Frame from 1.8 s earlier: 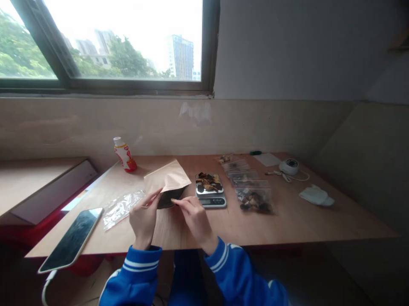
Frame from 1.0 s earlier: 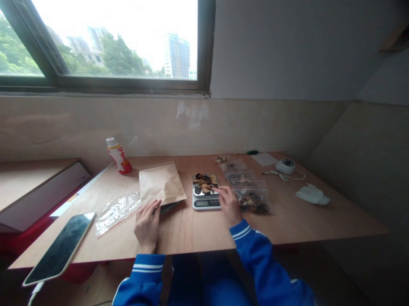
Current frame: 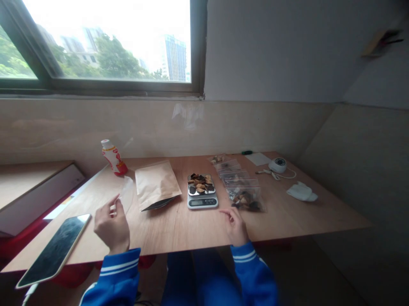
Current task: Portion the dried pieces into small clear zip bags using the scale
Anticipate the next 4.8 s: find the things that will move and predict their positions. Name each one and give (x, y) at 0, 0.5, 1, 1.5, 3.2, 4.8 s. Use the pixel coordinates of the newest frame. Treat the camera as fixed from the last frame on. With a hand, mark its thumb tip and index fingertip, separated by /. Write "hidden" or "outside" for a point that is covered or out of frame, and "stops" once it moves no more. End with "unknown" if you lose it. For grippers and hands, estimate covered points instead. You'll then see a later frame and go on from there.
small clear zip bag: (123, 196) (201, 197) (196, 199) (187, 203) (189, 210) (186, 211)
left hand: (121, 201)/(119, 195) (199, 214)/(202, 199) (178, 206)/(178, 199) (177, 204)/(176, 197) stops
right hand: (226, 213)/(219, 212) (205, 211)/(201, 203) (212, 192)/(207, 192) (208, 192)/(206, 186) (200, 193)/(196, 186) (214, 200)/(210, 198)

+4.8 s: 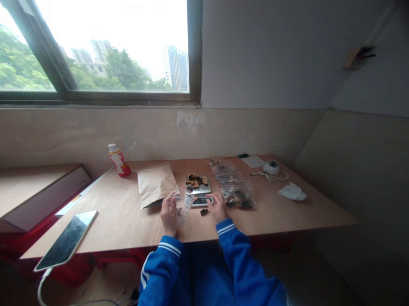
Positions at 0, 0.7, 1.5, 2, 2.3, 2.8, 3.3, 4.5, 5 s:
right hand: (208, 199)/(205, 197) (204, 191)/(198, 189) (200, 185)/(199, 183) (190, 193)/(191, 187) (191, 193)/(192, 190) (196, 183)/(194, 181) (197, 186)/(197, 188) (203, 184)/(201, 178) (206, 181)/(204, 177)

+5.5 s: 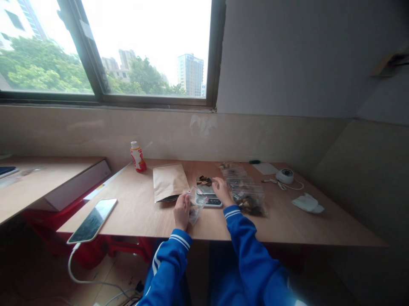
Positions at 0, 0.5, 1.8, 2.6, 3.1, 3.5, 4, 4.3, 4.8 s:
small clear zip bag: (195, 206) (195, 206) (195, 206) (194, 206) (195, 207) (194, 207) (193, 206) (198, 206) (206, 208)
bunch of dried brown pieces: (205, 181) (205, 181) (203, 180) (194, 208) (194, 209) (194, 209) (193, 208) (196, 207) (205, 211)
left hand: (187, 197)/(189, 194) (187, 197)/(188, 194) (186, 196)/(188, 194) (186, 196)/(188, 194) (186, 197)/(188, 194) (185, 197)/(188, 194) (183, 197)/(185, 192) (186, 198)/(186, 192) (195, 199)/(196, 199)
right hand: (213, 183)/(211, 179) (218, 187)/(215, 182) (210, 182)/(208, 181) (194, 193)/(192, 192) (198, 184)/(197, 177) (204, 181)/(202, 181) (203, 193)/(203, 189) (201, 199)/(207, 189) (223, 198)/(216, 198)

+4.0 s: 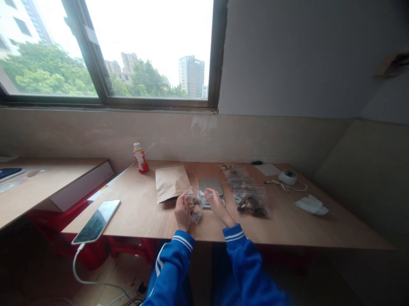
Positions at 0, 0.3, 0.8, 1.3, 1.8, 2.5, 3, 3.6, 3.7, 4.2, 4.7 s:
small clear zip bag: (196, 207) (200, 207) (209, 210) (208, 210) (209, 212) stops
bunch of dried brown pieces: (196, 209) (199, 209) (207, 212) (207, 212) (207, 213) stops
left hand: (186, 198)/(187, 194) (189, 199)/(189, 193) (198, 200)/(199, 200) (195, 199)/(197, 199) (198, 199)/(198, 200) stops
right hand: (205, 194)/(205, 190) (204, 200)/(209, 190) (226, 200)/(218, 199) (224, 200)/(219, 199) (226, 200)/(221, 202) (229, 199)/(227, 200) (230, 200)/(228, 201) (228, 200)/(226, 200) stops

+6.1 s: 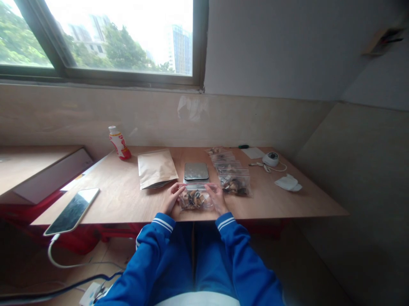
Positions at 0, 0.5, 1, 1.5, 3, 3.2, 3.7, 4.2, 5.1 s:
left hand: (186, 187)/(187, 186) (186, 188)/(186, 189) (186, 188)/(185, 189) (189, 189)/(189, 189) (191, 189)/(190, 189) (190, 189)/(190, 189) (189, 190)/(189, 190) (191, 190)/(190, 189) (179, 182)/(187, 190)
right hand: (206, 185)/(206, 185) (204, 185)/(204, 185) (203, 187)/(202, 186) (199, 188)/(198, 187) (198, 189)/(196, 188) (194, 189)/(193, 188) (194, 189)/(193, 188) (192, 189)/(192, 189) (211, 184)/(201, 188)

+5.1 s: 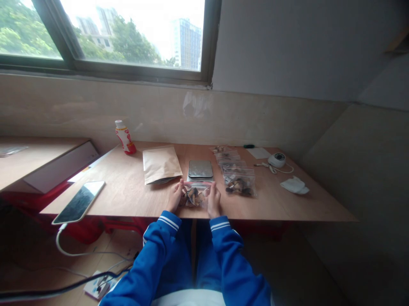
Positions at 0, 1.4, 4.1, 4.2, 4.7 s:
small clear zip bag: (196, 196) (229, 188) (233, 179) stops
bunch of dried brown pieces: (194, 197) (227, 192) (232, 181) stops
right hand: (215, 182)/(205, 186) (245, 174)/(239, 178) (232, 178)/(232, 173) (232, 180)/(232, 174) (232, 182)/(232, 177)

